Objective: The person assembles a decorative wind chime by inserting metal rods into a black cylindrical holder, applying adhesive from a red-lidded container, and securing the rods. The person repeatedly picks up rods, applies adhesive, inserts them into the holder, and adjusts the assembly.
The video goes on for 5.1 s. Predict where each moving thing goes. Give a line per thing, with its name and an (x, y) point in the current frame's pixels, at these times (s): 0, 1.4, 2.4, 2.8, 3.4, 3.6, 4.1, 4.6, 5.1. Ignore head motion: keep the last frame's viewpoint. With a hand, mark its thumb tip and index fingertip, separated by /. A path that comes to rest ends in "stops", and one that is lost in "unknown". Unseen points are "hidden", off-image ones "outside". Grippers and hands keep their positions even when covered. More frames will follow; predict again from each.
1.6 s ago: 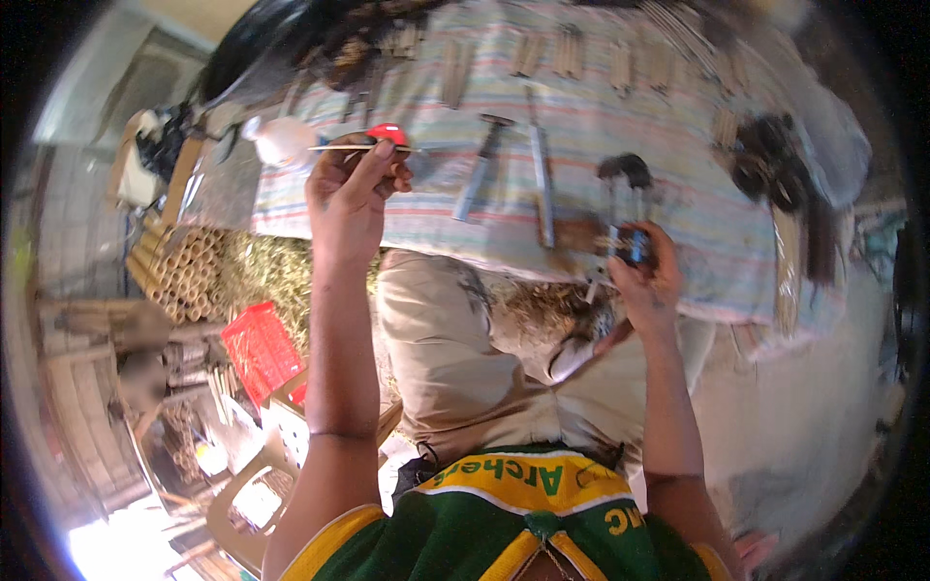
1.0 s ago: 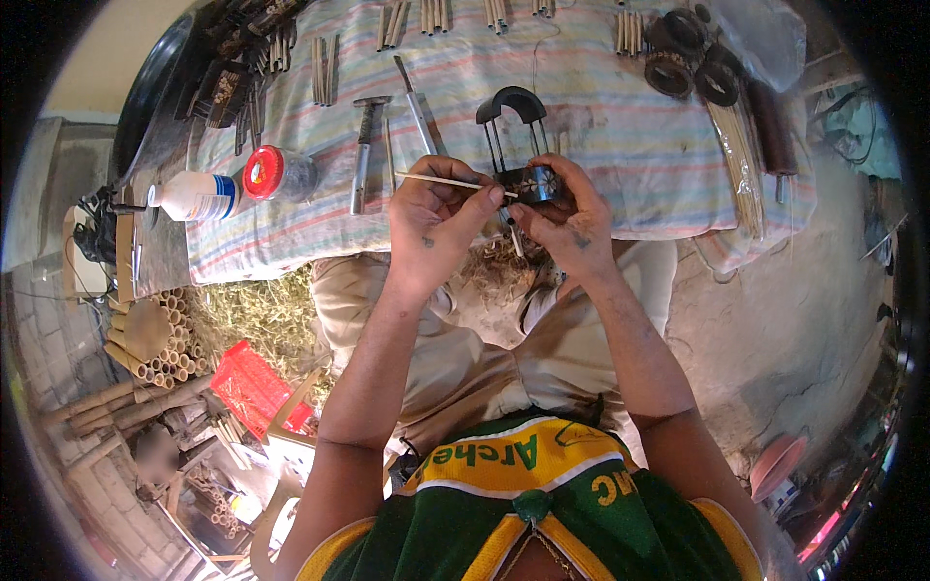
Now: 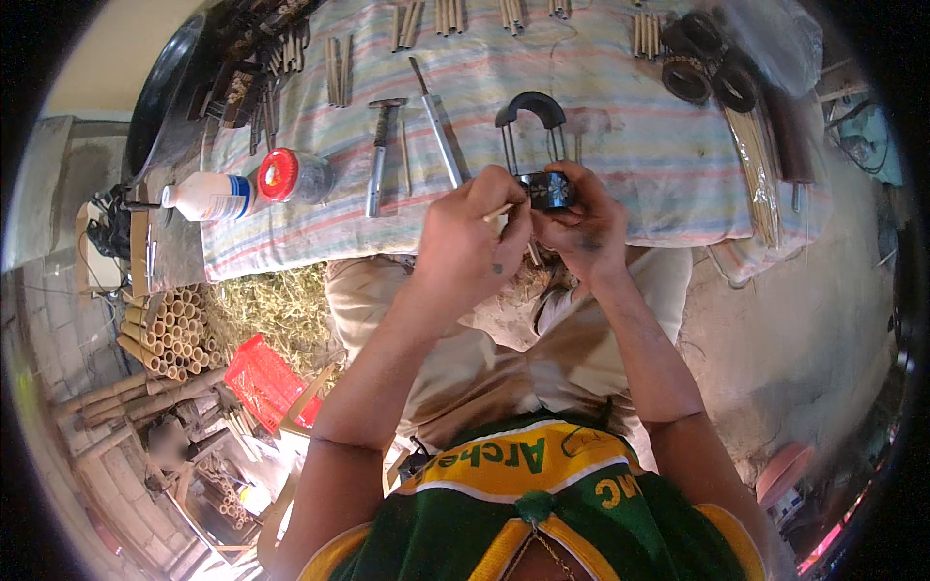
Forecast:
black wind chime holder with floral band and arched handle: (542, 180) (543, 178) (545, 179) (529, 183) (528, 175) (529, 167) (517, 168) (497, 169) (497, 169)
thin wooden glue stick: (498, 212) (405, 144) stops
small hammer with metal handle: (378, 155) (480, 257) (482, 235) (371, 150) (366, 188) stops
thin black thread: hidden hidden hidden hidden hidden (426, 215) (424, 223) (435, 262) (450, 317)
left hand: (525, 214)/(519, 203) (487, 284)/(480, 267) (474, 258)/(470, 259) (400, 184)/(387, 172) (489, 187)/(495, 181) (325, 230)/(352, 222) (136, 406)/(144, 410) (365, 338)/(365, 325) (415, 323)/(413, 317)
right hand: (527, 215)/(546, 169) (535, 214)/(553, 169) (537, 212)/(556, 170) (517, 217)/(538, 169) (510, 217)/(550, 150) (512, 206)/(552, 146) (503, 205)/(542, 148) (511, 242)/(531, 175) (490, 324)/(490, 316)

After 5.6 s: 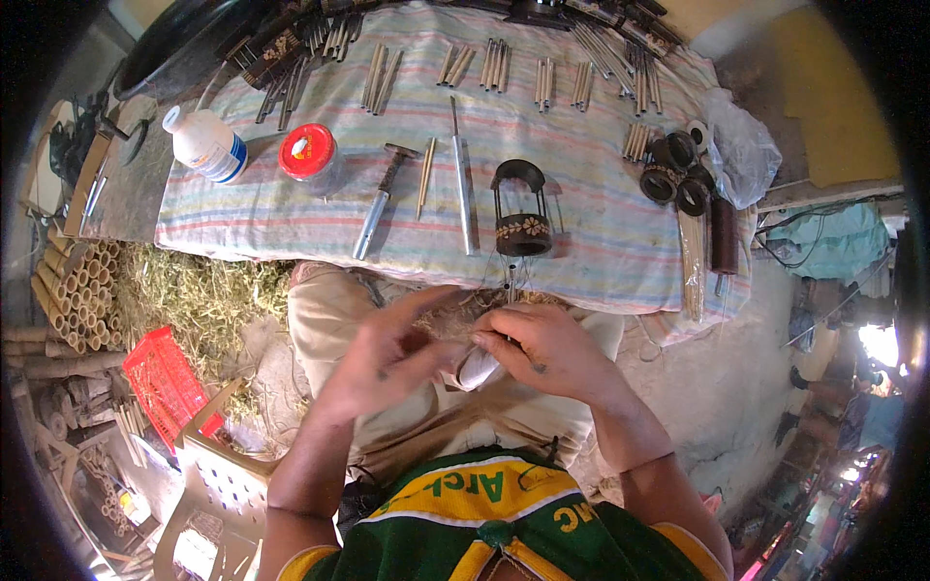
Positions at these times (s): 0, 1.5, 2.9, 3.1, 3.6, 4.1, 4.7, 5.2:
silver metal chime tube: hidden hidden (532, 241) (531, 242) (530, 241) (514, 241) (539, 248) (469, 270)
thin black thread: (465, 340) hidden hidden hidden hidden hidden (494, 255) (428, 252)
left hand: (447, 346)/(445, 298) (350, 318)/(356, 317) (532, 258)/(519, 261) (524, 251)/(513, 253) (516, 254)/(503, 259) (523, 265)/(492, 199) (459, 267)/(468, 251) (436, 242)/(438, 232)
right hand: (487, 341)/(486, 332) (506, 75)/(523, 83) (528, 285)/(537, 271) (526, 285)/(537, 272) (523, 285)/(533, 271) (523, 292)/(528, 274) (533, 285)/(535, 272) (460, 303)/(458, 296)

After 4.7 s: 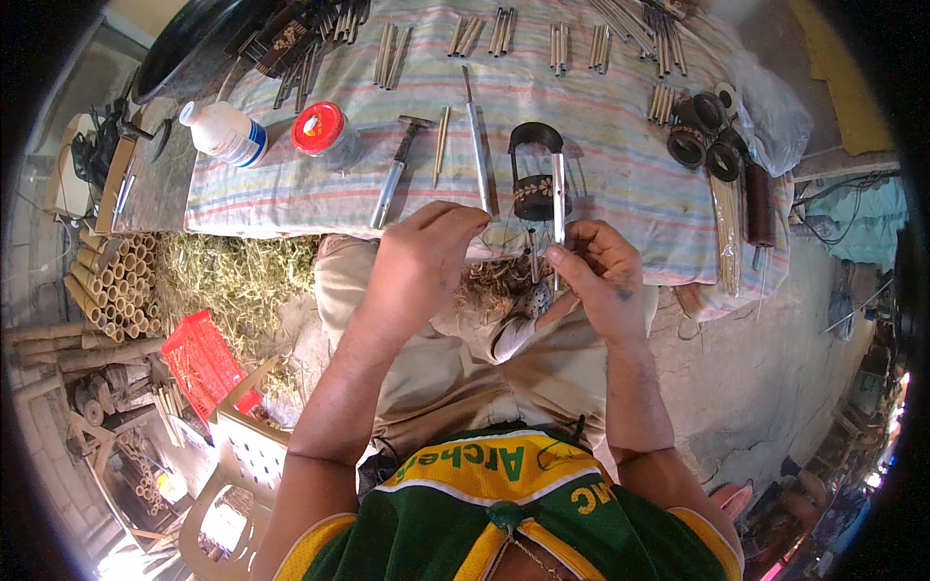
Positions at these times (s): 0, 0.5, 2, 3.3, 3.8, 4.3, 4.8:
silver metal chime tube: (558, 211) (486, 235) (525, 220) (506, 209) (494, 251) (487, 251) (502, 265)
thin black thread: (509, 218) (438, 216) hidden hidden hidden hidden hidden
left hand: (473, 231)/(481, 215) (445, 205)/(449, 196) (515, 225)/(488, 183) (518, 224)/(504, 170) (299, 259)/(312, 245) (467, 269)/(468, 240) (194, 312)/(193, 306)
right hand: (552, 249)/(556, 236) (477, 269)/(476, 262) (517, 255)/(525, 251) (516, 261)/(529, 246) (505, 289)/(518, 272) (500, 288)/(515, 271) (517, 289)/(532, 277)

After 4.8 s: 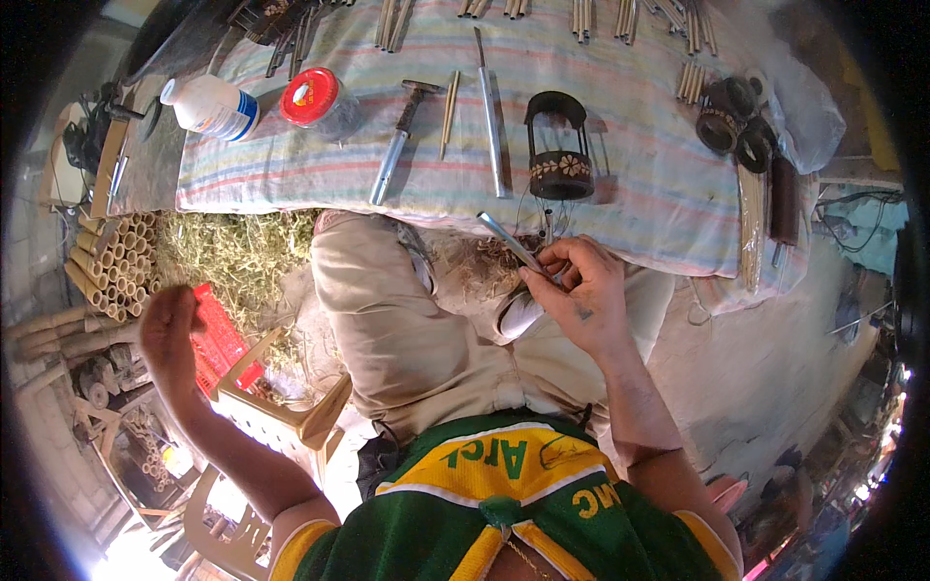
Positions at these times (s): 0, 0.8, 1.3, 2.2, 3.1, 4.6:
black wind chime holder with floral band and arched handle: (559, 163) (559, 163) (559, 163) (738, 21) hidden hidden
silver metal chime tube: (513, 245) (545, 224) (532, 213) (586, 63) hidden hidden
left hand: (186, 298)/(186, 292) (386, 321)/(382, 302) (526, 228)/(518, 232) (285, 124)/(306, 125) unknown
right hand: (529, 273)/(545, 261) (553, 250)/(568, 244) (547, 261)/(571, 241) (766, 70)/(763, 10) unknown

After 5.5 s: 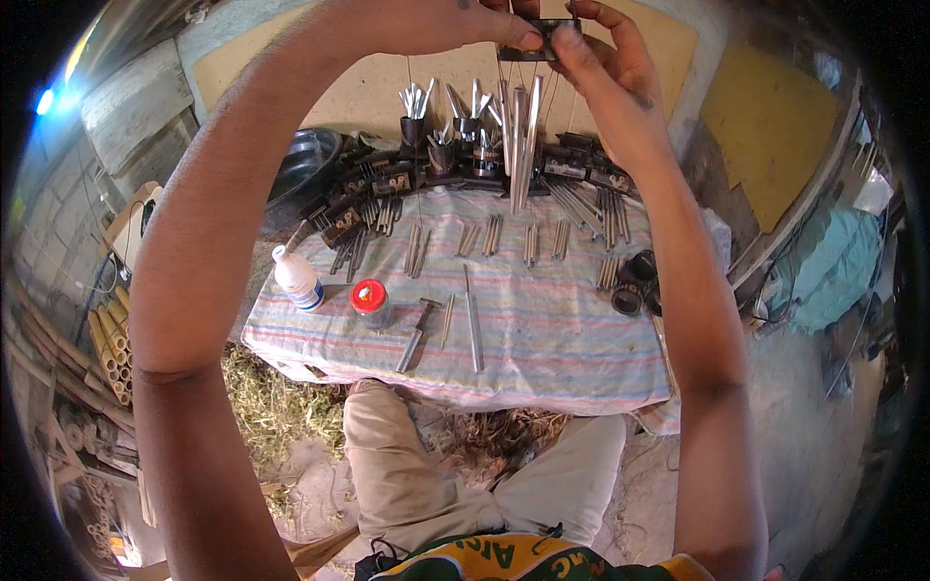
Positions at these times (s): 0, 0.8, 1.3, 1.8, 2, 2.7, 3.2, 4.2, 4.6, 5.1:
black wind chime holder with floral band and arched handle: (535, 39) (549, 193) (544, 311) (543, 396) (534, 393) (523, 358) stops
thin pointed wooden stick: (449, 324) (449, 324) (449, 324) (449, 324) (449, 324) (449, 324) hidden hidden (442, 320) (481, 350)
silver metal chime tube: (517, 145) (521, 275) hidden hidden hidden hidden hidden hidden hidden hidden
thin black thread: (408, 73) (467, 245) hidden hidden hidden hidden hidden hidden hidden hidden
left hand: (529, 44)/(517, 20) (547, 203)/(535, 188) (525, 331)/(523, 307) (530, 417)/(526, 393) (548, 348)/(554, 336) (437, 328)/(433, 320) (438, 332)/(436, 323) (460, 357)/(461, 349) (451, 330)/(451, 331) (498, 359)/(489, 351)
right hand: (554, 38)/(573, 5) (532, 235)/(581, 155) (525, 351)/(551, 294) (522, 433)/(543, 387) (526, 418)/(542, 383) (515, 382)/(528, 354) (514, 377)/(529, 347) stops

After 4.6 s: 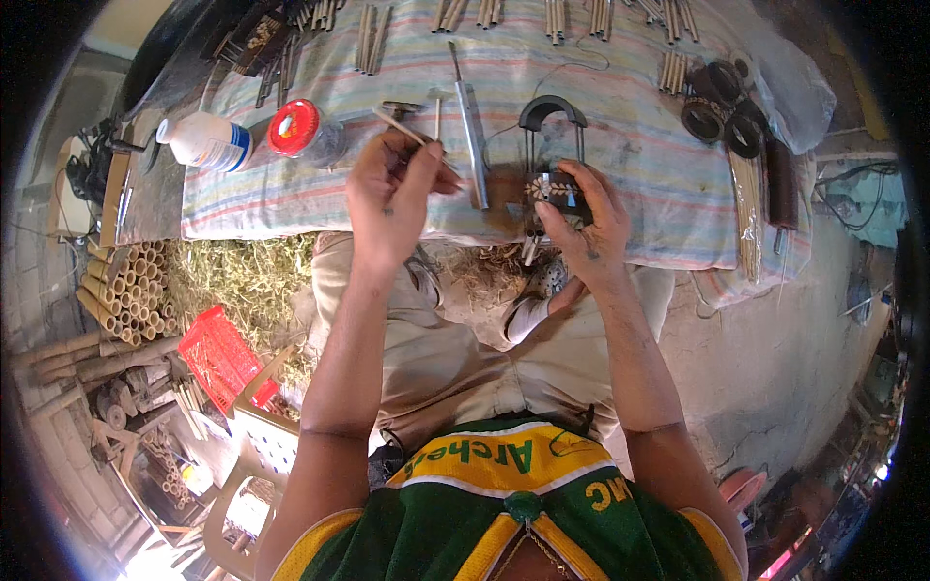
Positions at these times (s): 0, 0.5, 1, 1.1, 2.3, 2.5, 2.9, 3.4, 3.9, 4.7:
thin wooden glue stick: (437, 119) (437, 119) (437, 119) (437, 119) hidden hidden (218, 157) (209, 160) (227, 143) (226, 138)
thin pointed wooden stick: (416, 137) (484, 179) (486, 180) (486, 180) hidden hidden (407, 155) stops
left hand: (433, 149)/(434, 150) (513, 191)/(499, 177) (515, 193)/(501, 178) (515, 193)/(502, 178) (437, 145)/(434, 136) (420, 139)/(416, 131) (272, 133)/(273, 128) (259, 140)/(255, 135) (270, 130)/(258, 126) (271, 124)/(261, 127)

